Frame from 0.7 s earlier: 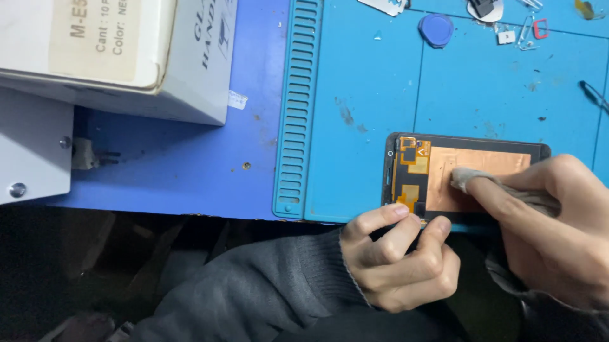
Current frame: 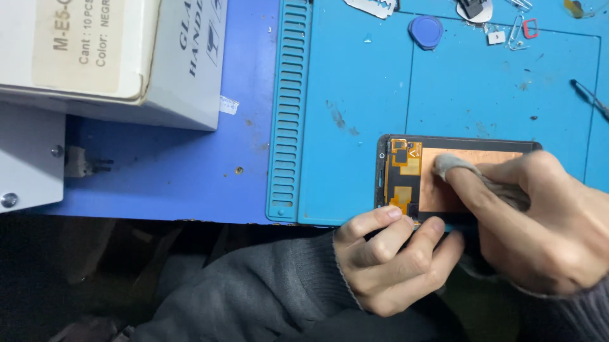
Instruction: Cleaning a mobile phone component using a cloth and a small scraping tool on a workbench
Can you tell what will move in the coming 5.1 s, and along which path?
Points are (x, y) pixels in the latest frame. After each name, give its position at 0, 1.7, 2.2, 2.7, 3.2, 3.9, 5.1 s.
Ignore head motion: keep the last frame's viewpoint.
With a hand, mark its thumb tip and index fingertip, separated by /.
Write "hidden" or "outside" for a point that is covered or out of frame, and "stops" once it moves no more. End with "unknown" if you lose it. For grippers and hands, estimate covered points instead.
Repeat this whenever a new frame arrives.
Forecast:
grey cleaning cloth: (488, 185) (510, 168) (514, 161) (494, 167) (476, 177) (506, 193) (607, 148)
left hand: (443, 245)/(461, 237) (445, 240)/(459, 237) (447, 248)/(464, 235) (448, 241)/(459, 231) (439, 241)/(462, 214) (443, 248)/(463, 230) (466, 232)/(483, 221)
right hand: (465, 204)/(468, 163) (497, 173)/(455, 162) (508, 179)/(464, 154) (454, 164)/(449, 183) (436, 174)/(455, 229) (462, 175)/(508, 227) (556, 168)/(542, 158)

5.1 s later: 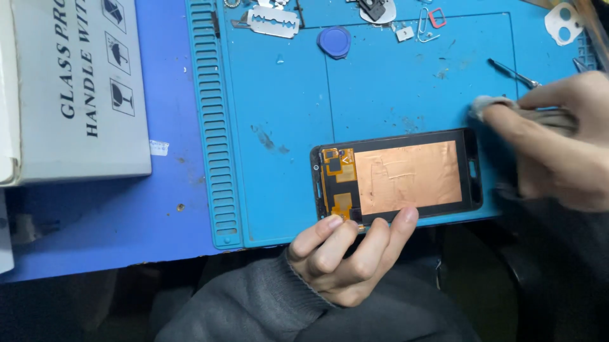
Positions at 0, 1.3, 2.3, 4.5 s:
grey cleaning cloth: (533, 116) (454, 164) (512, 162) outside
left hand: (402, 224)/(416, 211) (403, 221)/(415, 209) (403, 222)/(417, 210) (406, 261)/(425, 227)
right hand: (491, 142)/(478, 134) (474, 187)/(431, 170) (443, 157)/(513, 208) outside

